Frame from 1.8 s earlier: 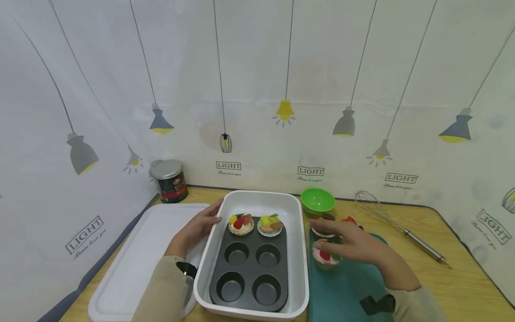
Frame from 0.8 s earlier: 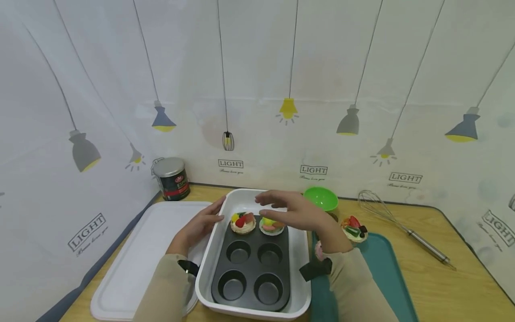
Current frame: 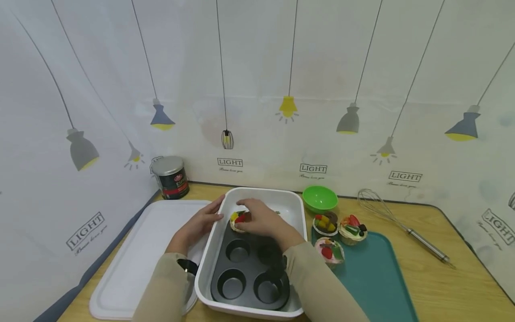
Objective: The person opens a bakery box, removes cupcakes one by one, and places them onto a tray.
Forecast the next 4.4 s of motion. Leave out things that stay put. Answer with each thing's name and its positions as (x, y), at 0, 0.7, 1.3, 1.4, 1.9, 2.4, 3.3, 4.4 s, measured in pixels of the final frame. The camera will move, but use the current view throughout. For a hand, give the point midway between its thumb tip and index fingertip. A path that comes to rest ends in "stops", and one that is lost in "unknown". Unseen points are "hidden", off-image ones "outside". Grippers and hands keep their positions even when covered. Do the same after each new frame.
cream cupcake with strawberry and yellow fruit: (241, 222) (241, 221) (240, 222) (238, 222) (238, 220) (237, 219) (236, 204) (258, 208)
right hand: (238, 211) (241, 219) (239, 219) (239, 218) (238, 216) (238, 215) (234, 200) (254, 204)

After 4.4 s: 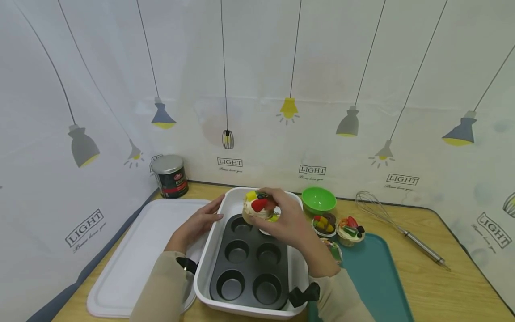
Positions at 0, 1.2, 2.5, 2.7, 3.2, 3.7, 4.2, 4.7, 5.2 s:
cream cupcake with strawberry and yellow fruit: (258, 207) (327, 217) (359, 255) stops
right hand: (255, 204) (319, 209) (353, 244) (353, 246) (352, 249) (352, 249) (353, 249) (353, 247) (354, 244)

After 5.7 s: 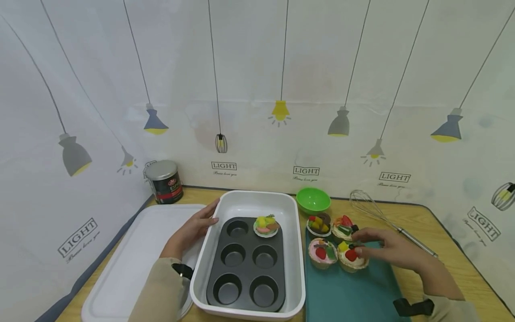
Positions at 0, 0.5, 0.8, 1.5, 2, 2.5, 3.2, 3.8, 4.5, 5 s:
cupcake with yellow, green and pink toppings: (266, 226) (266, 226) (266, 226) (265, 227) (265, 227) (263, 226) (263, 225) (264, 219) (271, 225) (283, 227)
right hand: (349, 239) (307, 224) (278, 218) (263, 221) (263, 225) (262, 224) (262, 221) (261, 216) (267, 221) (278, 223)

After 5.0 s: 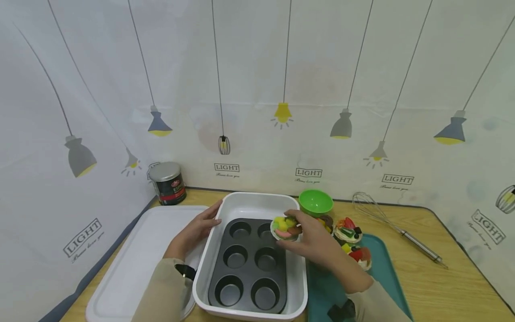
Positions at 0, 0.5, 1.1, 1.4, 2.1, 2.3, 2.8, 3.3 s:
cupcake with yellow, green and pink toppings: (285, 229) (306, 236) (323, 259) (329, 269) (328, 284) (329, 287) (329, 289) (333, 296)
right hand: (280, 224) (299, 233) (317, 254) (323, 261) (324, 278) (325, 281) (325, 285) (327, 287)

